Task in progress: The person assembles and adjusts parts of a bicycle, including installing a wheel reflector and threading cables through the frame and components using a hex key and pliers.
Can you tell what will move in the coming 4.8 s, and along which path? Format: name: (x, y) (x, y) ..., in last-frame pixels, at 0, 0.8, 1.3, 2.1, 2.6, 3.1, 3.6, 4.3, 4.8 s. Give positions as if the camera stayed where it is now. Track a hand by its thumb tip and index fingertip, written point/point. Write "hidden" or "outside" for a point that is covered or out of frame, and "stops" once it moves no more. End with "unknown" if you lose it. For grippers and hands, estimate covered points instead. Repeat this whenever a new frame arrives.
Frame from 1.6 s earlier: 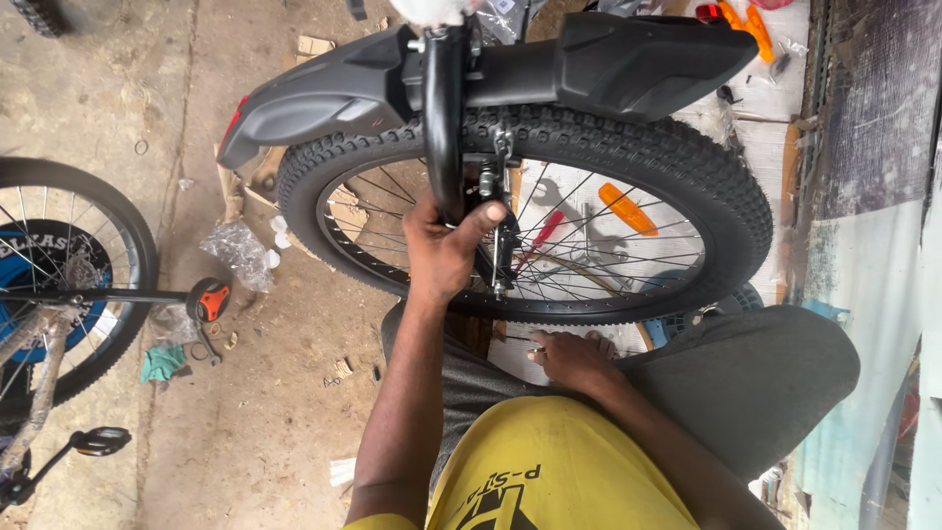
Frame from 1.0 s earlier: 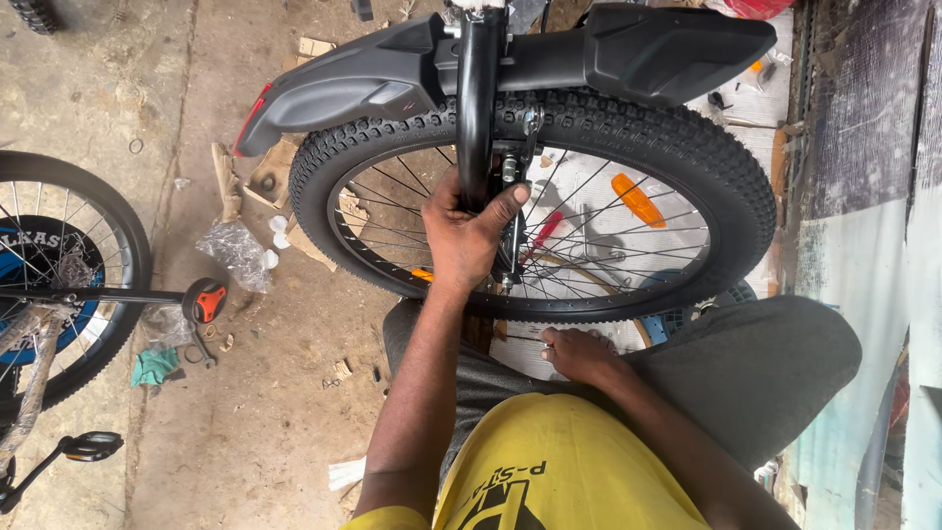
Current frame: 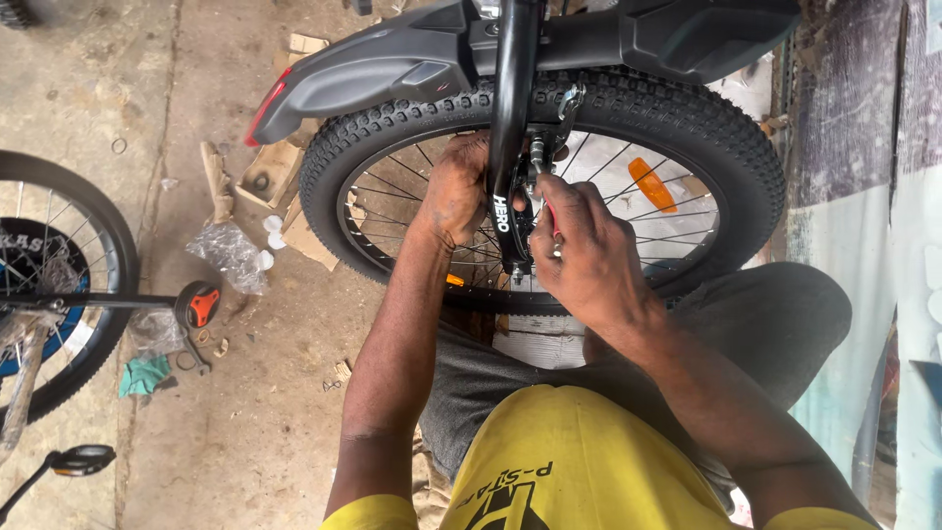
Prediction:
black bicycle with front wheel and mudguard: (527, 165) (534, 142) (535, 150) (532, 149) (530, 153) (530, 147) (512, 138) (454, 113) (478, 131)
red Y-shaped hex key: (555, 236) (544, 208) (547, 229) (540, 230) (540, 232) (524, 325) (600, 315) (825, 297) hidden
left hand: (503, 144)/(529, 149) (494, 144)/(512, 144) (505, 152)/(515, 165) (494, 142)/(507, 156) (489, 140)/(502, 161) (468, 144)/(514, 135) (508, 136)/(492, 147) (382, 131)/(332, 79) (339, 150)/(343, 111)
right hand: (544, 217)/(543, 180) (497, 198)/(497, 185) (520, 207)/(508, 220) (521, 217)/(506, 232) (514, 223)/(511, 241) (477, 341)/(478, 318) (558, 320)/(562, 299) (788, 270)/(800, 260) (864, 314)/(874, 307)

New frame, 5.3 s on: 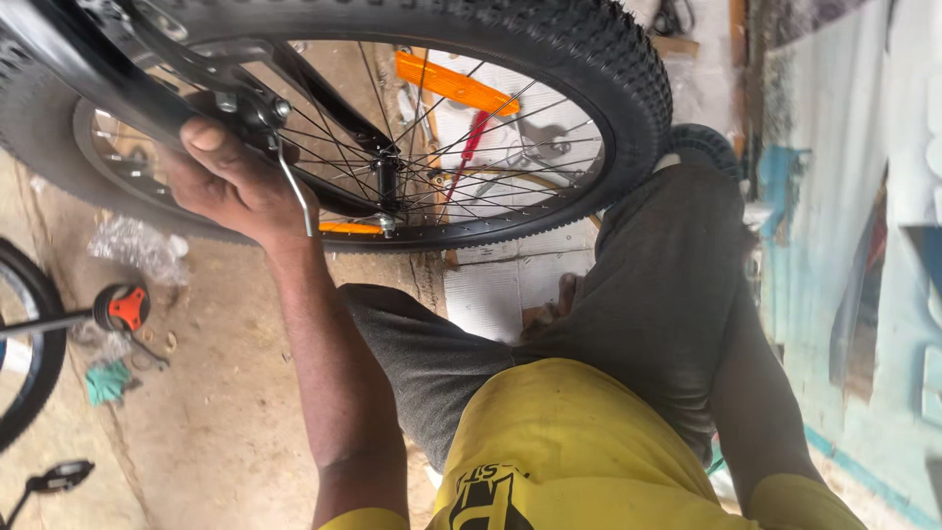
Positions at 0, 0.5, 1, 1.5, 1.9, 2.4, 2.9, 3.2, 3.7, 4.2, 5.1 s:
black bicycle with front wheel and mudguard: (302, 96) (293, 88) (291, 125) (281, 120) (283, 199) (266, 215) (247, 139) (280, 190) stops
bundle of black brake cables: hidden hidden hidden hidden (523, 22) (536, 7) outside (560, 62) (463, 255) (388, 277) (413, 240)
left hand: (194, 138)/(205, 97) (108, 174)/(137, 139) (71, 147)/(122, 116) (110, 146)/(144, 122) (125, 192)/(150, 173) (157, 197)/(177, 184) (156, 181)/(171, 167) (99, 219)/(99, 201) (403, 342)/(439, 295) (341, 269)/(294, 261) (434, 283)/(380, 229)
right hand: (758, 226)/(767, 220) (732, 152)/(739, 140) (540, 235)/(534, 243) (539, 136)/(543, 111) (531, 61)/(533, 54) (514, 42)/(521, 28) outside outside (512, 196)/(483, 166) (458, 276)/(429, 225) (472, 254)/(453, 231)

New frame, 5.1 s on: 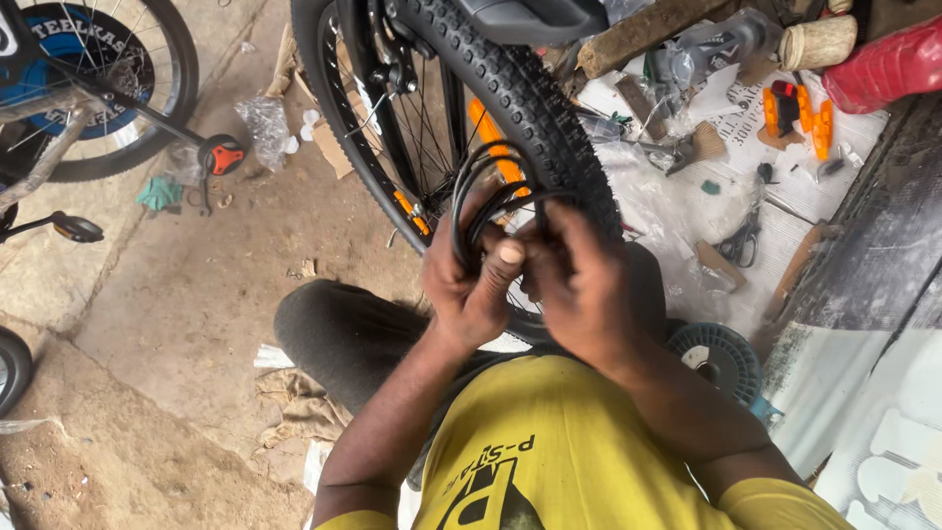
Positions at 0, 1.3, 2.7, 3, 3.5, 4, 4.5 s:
bundle of black brake cables: (503, 206) (553, 213) (748, 127) (698, 119) (648, 171) (654, 205) (637, 206)
left hand: (505, 242)/(483, 187) (530, 227)/(515, 202) (526, 155)/(541, 128) (621, 212)/(595, 181) (626, 198)/(621, 182) (623, 242)/(635, 169) (567, 175)/(595, 166)
right hand: (530, 245)/(526, 221) (610, 230)/(647, 203) (719, 153)/(720, 185) (680, 153)/(677, 194) (713, 163)/(756, 164) (688, 187)/(718, 189) (740, 190)/(737, 186)

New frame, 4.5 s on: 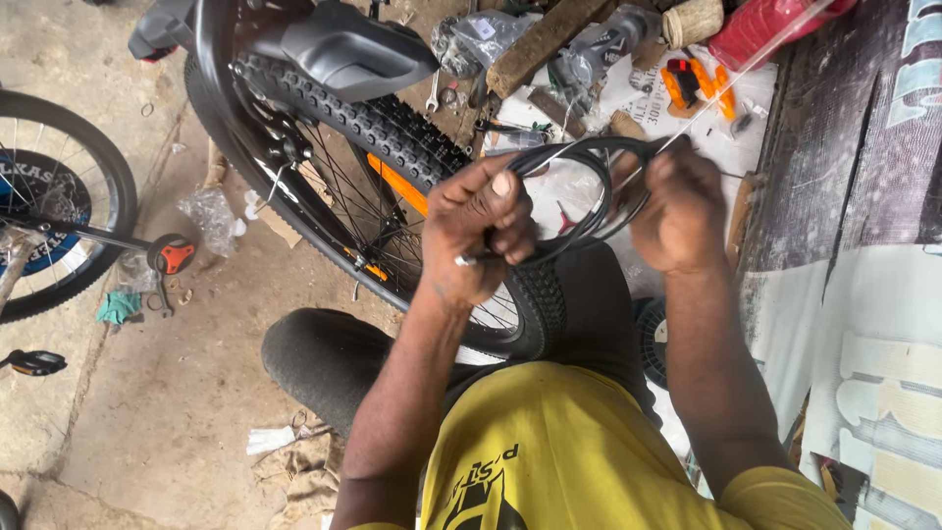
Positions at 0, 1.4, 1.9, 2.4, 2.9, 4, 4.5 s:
bundle of black brake cables: (571, 197) (582, 154) (575, 172) (564, 171) (563, 168) (631, 134) (646, 150)
left hand: (502, 180)/(526, 169) (552, 115)/(556, 107) (542, 129)/(548, 126) (514, 119)/(525, 130) (532, 129)/(536, 146) (565, 142)/(565, 116) (622, 176)/(591, 115)
right hand: (658, 169)/(655, 166) (654, 169)/(668, 159) (602, 149)/(628, 144) (584, 161)/(610, 168) (567, 188)/(581, 181) (728, 108)/(683, 129) (634, 173)/(625, 179)

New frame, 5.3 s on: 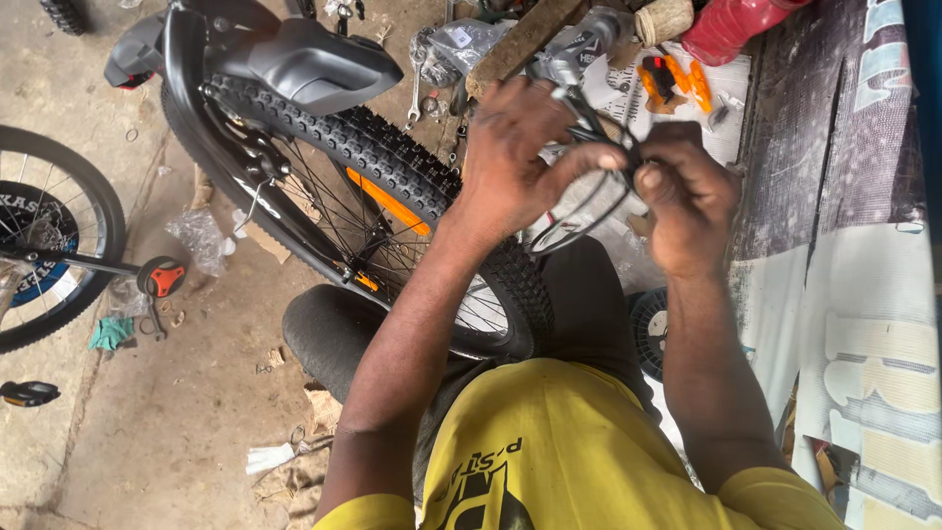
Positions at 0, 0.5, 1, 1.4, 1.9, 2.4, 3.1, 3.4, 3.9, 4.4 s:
bundle of black brake cables: (592, 165) (598, 158) (728, 158) (649, 139) (603, 124) (662, 131) (587, 129) (612, 132) (713, 150) (403, 265)
left hand: (615, 170)/(578, 129) (572, 112)/(533, 48) (703, 168)/(695, 160) (500, 53)/(525, 71) (566, 166)/(586, 207) (596, 216)/(585, 194) (499, 0)/(538, 2) outside (248, 113)/(251, 57) (350, 285)/(302, 229)
right hand: (642, 174)/(638, 167) (632, 173)/(635, 145) (754, 141)/(746, 129) (890, 99)/(855, 102) (744, 120)/(713, 129) (636, 135)/(621, 126) (591, 227)/(575, 204) (731, 230)/(727, 221) (884, 109)/(865, 109) (419, 185)/(393, 193)

